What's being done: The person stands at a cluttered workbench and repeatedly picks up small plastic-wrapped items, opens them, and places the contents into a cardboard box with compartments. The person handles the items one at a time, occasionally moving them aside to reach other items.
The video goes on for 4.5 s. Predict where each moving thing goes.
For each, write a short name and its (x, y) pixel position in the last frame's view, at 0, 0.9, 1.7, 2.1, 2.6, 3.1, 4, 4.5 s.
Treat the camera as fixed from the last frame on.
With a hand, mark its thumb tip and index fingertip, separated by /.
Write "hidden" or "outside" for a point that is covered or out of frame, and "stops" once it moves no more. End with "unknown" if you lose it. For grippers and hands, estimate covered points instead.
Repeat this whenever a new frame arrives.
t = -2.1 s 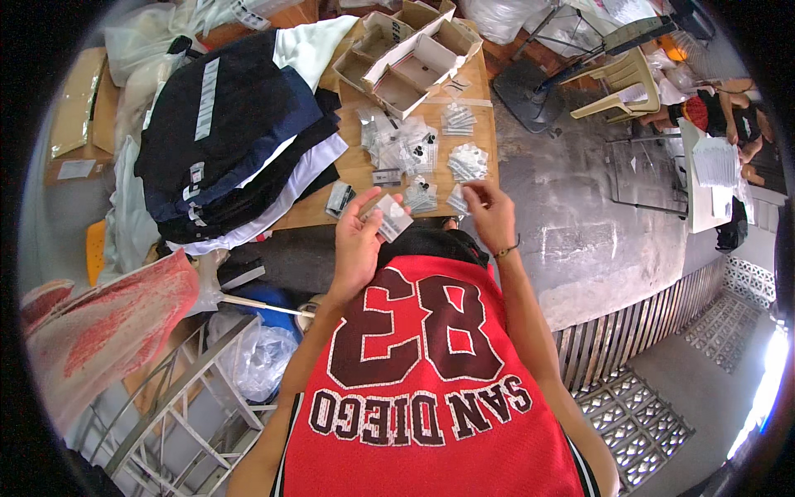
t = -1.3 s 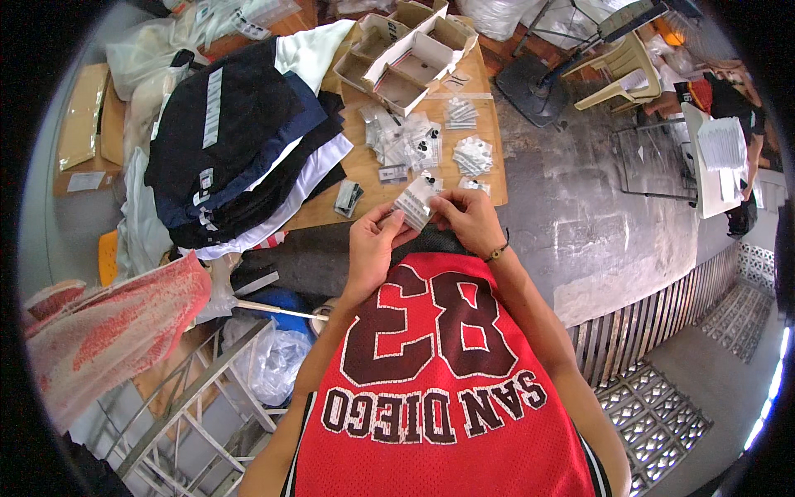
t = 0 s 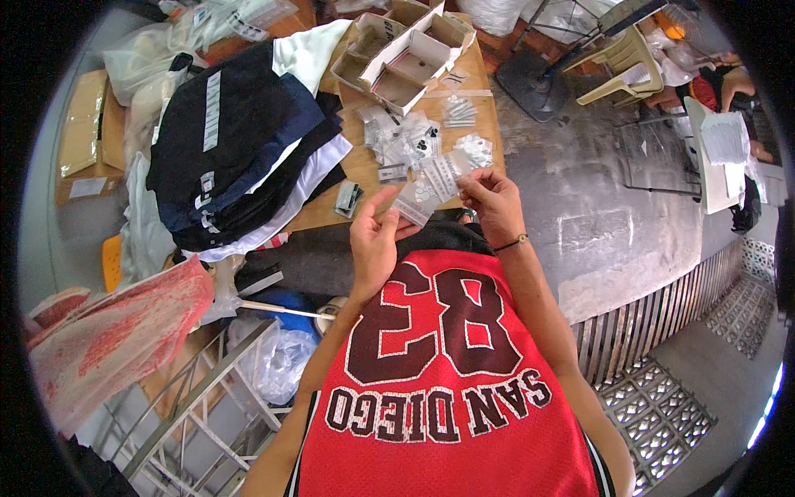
clear plastic packet with printed label: (415, 203) (471, 199) hidden hidden hidden hidden hidden hidden
small packet with black buttons: hidden hidden (428, 139) (427, 139) (457, 153) (402, 190) hidden hidden
left hand: (396, 208)/(397, 189) (406, 225)/(407, 216) (396, 176)/(382, 148) (391, 170)/(377, 150) (388, 176)/(381, 170) (398, 201)/(394, 190) (367, 206)/(345, 190) (375, 190)/(357, 174)
right hand: (460, 181)/(465, 182) (480, 207)/(485, 202) (435, 163)/(437, 136) (429, 151)/(435, 125) (446, 157)/(451, 137) (404, 194)/(396, 186) (444, 193)/(446, 186) (440, 186)/(444, 178)

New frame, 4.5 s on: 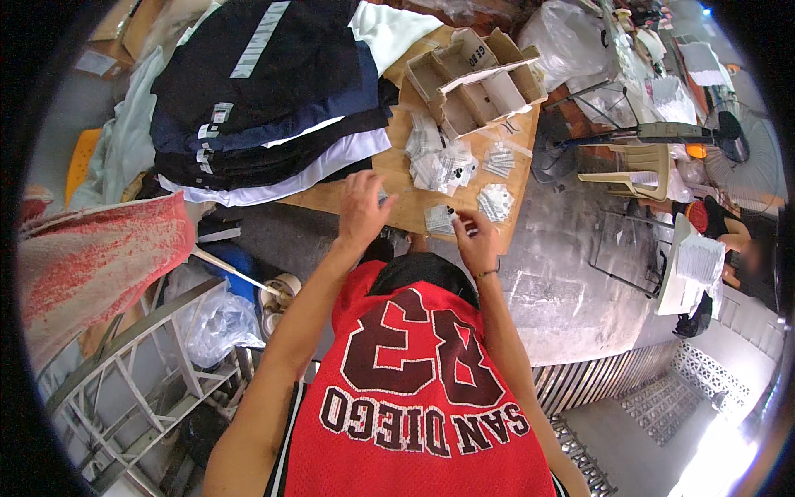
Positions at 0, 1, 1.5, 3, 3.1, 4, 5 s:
small packet with black buttons: hidden hidden (449, 168) (483, 290) (487, 281) (477, 236) (493, 237)
left hand: (394, 198)/(384, 175) (412, 204)/(420, 192) (382, 199)/(405, 193) (469, 222)/(464, 209) (468, 212)/(461, 204) (463, 231)/(459, 234) (455, 227)/(453, 233)
right hand: (456, 219)/(461, 212) (428, 220)/(433, 208) (446, 177)/(464, 165) (495, 292)/(496, 287) (499, 284)/(501, 281) (501, 241)/(505, 239) (514, 242)/(510, 236)

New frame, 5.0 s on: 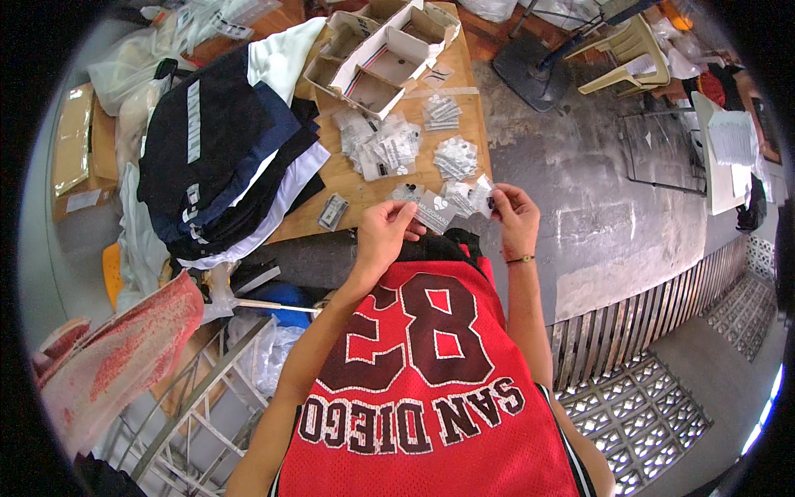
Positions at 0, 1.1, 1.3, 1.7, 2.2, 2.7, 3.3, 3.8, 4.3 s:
small packet with black buttons: (478, 195) (400, 193) (410, 186) (422, 193) (462, 196) hidden hidden hidden hidden
labelled packet with black buttons: (434, 211) hidden hidden hidden (405, 198) stops
left hand: (413, 205)/(418, 210) (412, 216)/(417, 223) (385, 195)/(404, 204) (401, 199)/(410, 205) (374, 206)/(382, 208) (378, 179)/(374, 178) (376, 195)/(375, 191) (406, 212)/(407, 199) (377, 197)/(374, 186)
right hand: (494, 193)/(490, 188) (417, 202)/(413, 203) (425, 192)/(424, 199) (440, 193)/(440, 197) (493, 195)/(500, 193) (417, 176)/(420, 146) (411, 159)/(404, 147) (403, 163)/(398, 141) (402, 152)/(397, 144)

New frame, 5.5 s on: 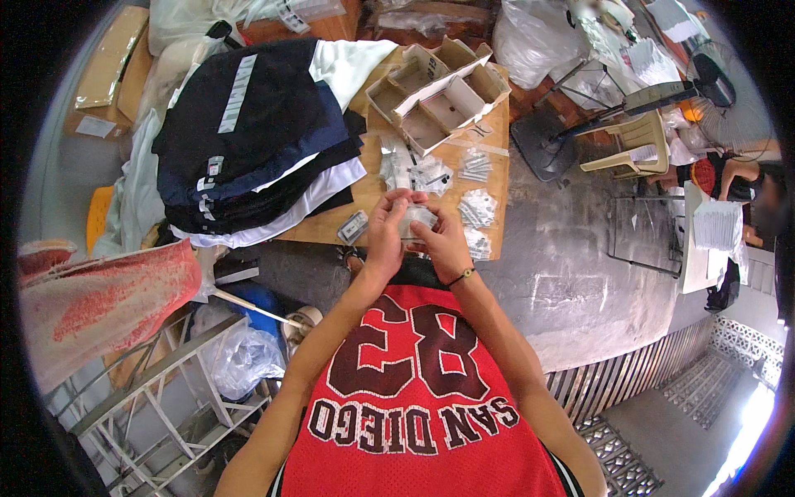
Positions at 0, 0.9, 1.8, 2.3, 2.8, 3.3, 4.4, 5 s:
bunch of clear plastic packets: (415, 220) (422, 237) (419, 255) (415, 256) (424, 238) (425, 237) (433, 248) (446, 248)
small clear labelled packet: hidden hidden (432, 230) (437, 225) (474, 164) stops
left hand: (400, 197)/(408, 189) (397, 216)/(433, 205) (417, 247)/(430, 238) (420, 245)/(430, 239) (426, 231)/(432, 225) (428, 226)/(437, 220) (434, 244)/(445, 234) (449, 245)/(454, 235)
right hand: (413, 219)/(418, 207) (425, 251)/(437, 214) (443, 238)/(442, 238) (457, 223)/(452, 223) (488, 166)/(493, 160) (492, 191)/(486, 193) (446, 231)/(447, 220) (490, 207)/(486, 204)

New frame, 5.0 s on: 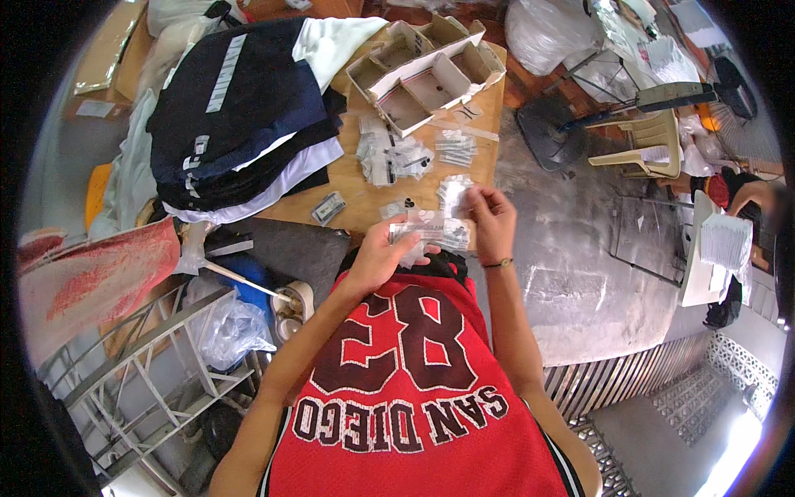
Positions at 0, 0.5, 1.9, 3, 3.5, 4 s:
bunch of clear plastic packets: (416, 236) (407, 233) (409, 234) (398, 232) (391, 217) (385, 215)
small clear labelled packet: (456, 195) (457, 147) (457, 147) (457, 147) hidden hidden
small translucent packet: hidden hidden (420, 215) (420, 215) (450, 166) (457, 147)
left hand: (418, 233)/(427, 222) (411, 232)/(417, 220) (406, 228)/(422, 205) (400, 218)/(407, 219) (395, 210)/(405, 201) (386, 212)/(369, 182)
right hand: (471, 194)/(467, 191) (464, 180)/(465, 175) (437, 204)/(437, 200) (435, 206)/(433, 204) (465, 176)/(461, 176) (450, 174)/(453, 168)

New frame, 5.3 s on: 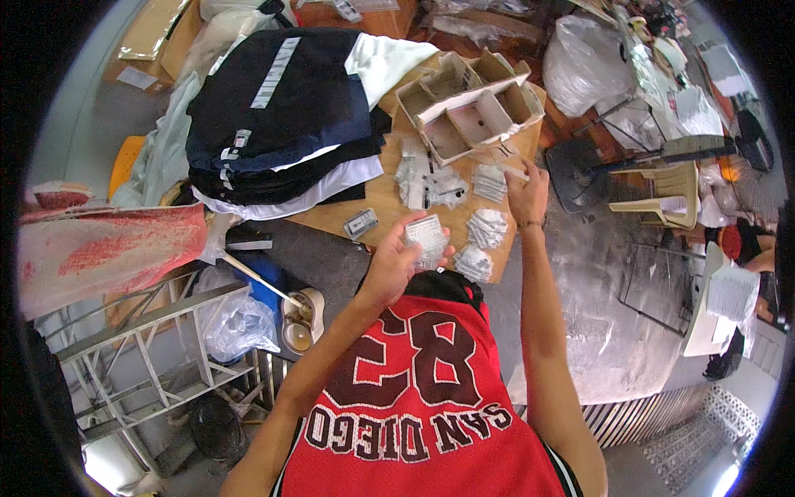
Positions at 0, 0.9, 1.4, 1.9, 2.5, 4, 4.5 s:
bunch of clear plastic packets: (425, 241) (423, 247) (414, 241) (420, 242) (427, 259) (433, 253) (431, 252)
small packet with white label: hidden (434, 223) (438, 229) (445, 234) (450, 239) (465, 252) (464, 251)
left hand: (422, 244)/(429, 215) (424, 241)/(427, 229) (418, 231)/(423, 225) (435, 245)/(432, 231) (438, 251)/(439, 237) (446, 252)/(448, 243) (446, 251)/(446, 242)
right hand: (514, 170)/(525, 161) (452, 222)/(451, 229) (454, 230)/(451, 238) (460, 237)/(456, 248) (463, 248)/(459, 258) (478, 253)/(476, 245) (477, 253)/(478, 244)

